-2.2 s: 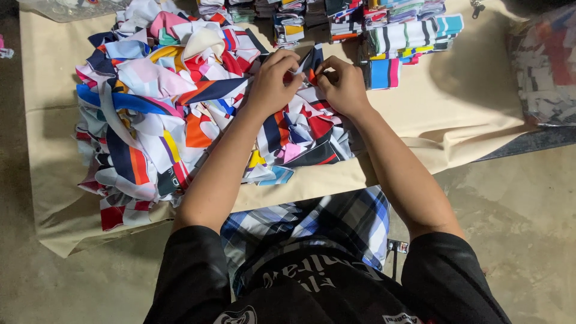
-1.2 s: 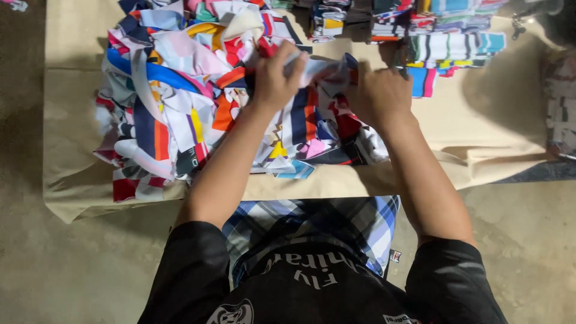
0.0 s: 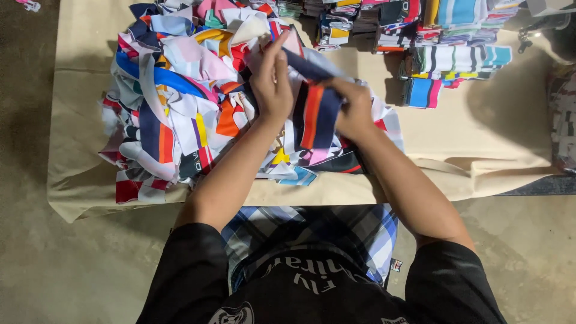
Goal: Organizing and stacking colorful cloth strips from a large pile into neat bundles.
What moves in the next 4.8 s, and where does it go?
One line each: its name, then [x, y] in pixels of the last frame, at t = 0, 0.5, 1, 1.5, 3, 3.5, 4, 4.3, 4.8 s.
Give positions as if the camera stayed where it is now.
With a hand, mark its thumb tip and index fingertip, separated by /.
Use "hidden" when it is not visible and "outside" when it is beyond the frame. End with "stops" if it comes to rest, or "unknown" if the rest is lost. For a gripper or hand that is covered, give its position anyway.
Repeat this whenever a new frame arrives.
navy, orange and white striped cloth strip: [320, 99] [328, 80] [353, 70] [341, 81] [315, 57] [310, 57] [309, 54] [301, 62] [342, 77]
left hand: [282, 56]/[288, 37] [314, 74]/[316, 60] [334, 89]/[329, 57] [325, 93]/[339, 68] [295, 57]/[294, 49] [305, 67]/[295, 39] [286, 55]/[275, 36] [285, 47]/[271, 39] [308, 72]/[313, 59]
right hand: [322, 104]/[319, 88] [339, 85]/[345, 64] [388, 45]/[357, 59] [370, 70]/[380, 84] [329, 71]/[329, 84] [317, 75]/[314, 70] [339, 55]/[335, 67] [322, 87]/[323, 89] [349, 61]/[341, 60]

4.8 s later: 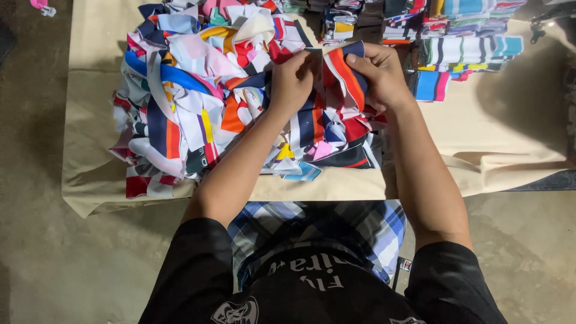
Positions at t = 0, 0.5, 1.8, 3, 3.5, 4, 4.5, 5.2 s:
navy, orange and white striped cloth strip: [344, 74] [341, 61] [328, 76] [325, 49] [324, 65] [328, 63] [328, 64] [324, 71]
left hand: [310, 70]/[315, 56] [328, 75]/[334, 75] [320, 75]/[327, 69] [312, 71]/[305, 46] [315, 70]/[322, 65] [320, 79]/[323, 77] [319, 74]/[322, 67] [319, 64]/[322, 78]
right hand: [350, 58]/[342, 57] [350, 51]/[344, 45] [345, 45]/[339, 66] [344, 54]/[341, 48] [336, 63]/[333, 42] [342, 58]/[338, 47] stops

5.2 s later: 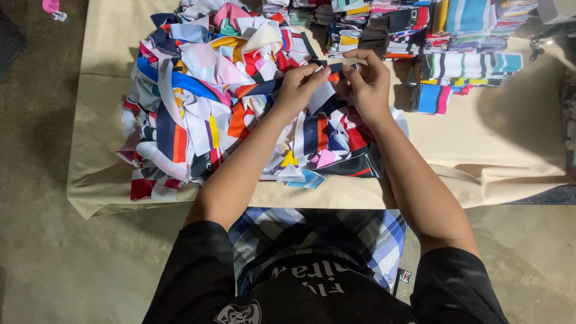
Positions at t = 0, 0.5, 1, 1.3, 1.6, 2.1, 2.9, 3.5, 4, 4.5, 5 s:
left hand: [325, 71]/[327, 84] [325, 76]/[324, 61] [326, 79]/[324, 62] [327, 81]/[318, 61] [329, 84]/[315, 62] [330, 84]/[327, 74] [328, 76]/[328, 78] [326, 74]/[327, 76] [327, 77]/[324, 83] [327, 78]/[326, 78] [327, 78]/[327, 73]
right hand: [347, 68]/[345, 55] [343, 70]/[341, 58] [340, 74]/[339, 62] [339, 76]/[336, 66] [339, 77]/[335, 68] [340, 79]/[333, 69] [338, 73]/[339, 54] [334, 75]/[336, 61] [336, 79]/[334, 63] stops

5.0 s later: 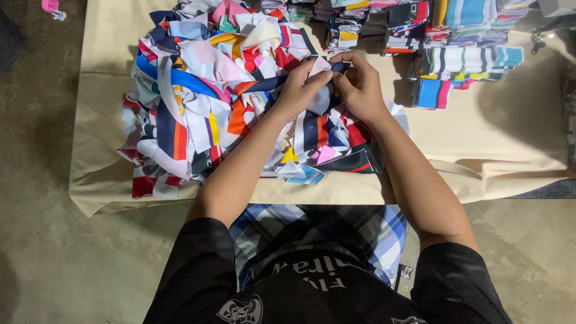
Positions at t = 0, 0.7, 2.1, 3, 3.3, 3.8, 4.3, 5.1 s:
navy, orange and white striped cloth strip: [325, 79] [325, 79] [324, 80] [326, 78] [329, 77] [324, 90] [326, 87] [373, 68]
left hand: [328, 74]/[328, 69] [327, 72]/[324, 63] [327, 71]/[327, 68] [327, 71]/[330, 67] [324, 74]/[319, 79] [326, 71]/[331, 83] [324, 75]/[316, 88] [333, 97]/[337, 94]
right hand: [336, 78]/[333, 61] [336, 76]/[333, 59] [334, 74]/[332, 60] [339, 81]/[327, 62] [359, 48]/[358, 44] [328, 77]/[330, 75] [336, 89]/[329, 67] [414, 49]/[414, 41]

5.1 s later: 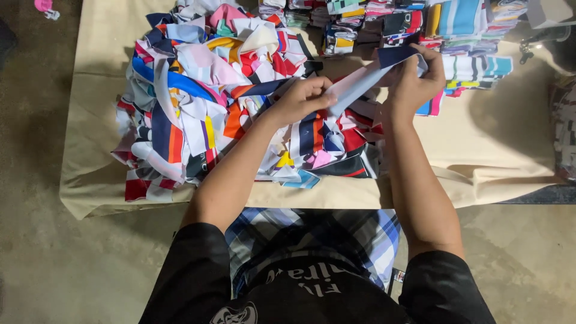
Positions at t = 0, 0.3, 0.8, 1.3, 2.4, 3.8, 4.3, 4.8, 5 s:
navy, orange and white striped cloth strip: [371, 74] [375, 71] [331, 94] [354, 61] [368, 64] [321, 66] [324, 68] [307, 69] [298, 65]
left hand: [332, 102]/[335, 98] [331, 89]/[322, 89] [334, 81]/[342, 83] [317, 70]/[322, 70] [320, 83]/[331, 74] [314, 74]/[312, 60] [314, 74]/[313, 62] [294, 52]/[302, 33] [274, 42]/[274, 26]
right hand: [411, 56]/[411, 49] [409, 53]/[419, 50] [332, 96]/[324, 74] [380, 54]/[381, 67] [387, 56]/[415, 30] [329, 79]/[329, 77] [334, 81]/[335, 75] [311, 97]/[327, 58] [329, 95]/[325, 73]

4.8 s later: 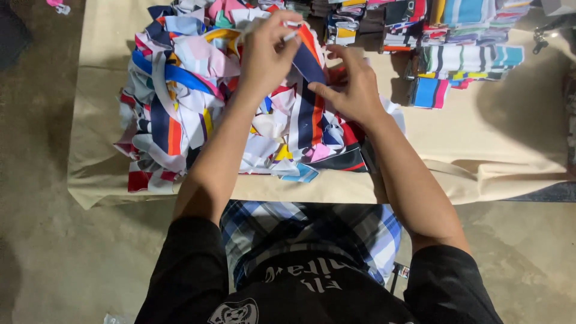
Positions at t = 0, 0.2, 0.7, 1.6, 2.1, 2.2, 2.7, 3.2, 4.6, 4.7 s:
navy, orange and white striped cloth strip: [308, 59] [298, 55] [302, 56] [341, 81] [345, 86] [347, 87] [349, 94] [351, 89] stops
left hand: [294, 41]/[301, 21] [273, 31]/[273, 14] [250, 33]/[247, 20] [249, 32]/[247, 20] [264, 39]/[263, 26] [268, 38]/[266, 26] [270, 41]/[270, 21] [268, 40]/[270, 26] [261, 42]/[266, 34] [262, 37]/[267, 33]
right hand: [312, 88]/[328, 47] [330, 87]/[326, 63] [357, 78]/[349, 55] [433, 125]/[435, 99] [432, 146]/[431, 137] [432, 146]/[433, 138] [438, 145]/[435, 146] [441, 140]/[440, 138] [445, 123]/[447, 127] [446, 123]/[446, 125]

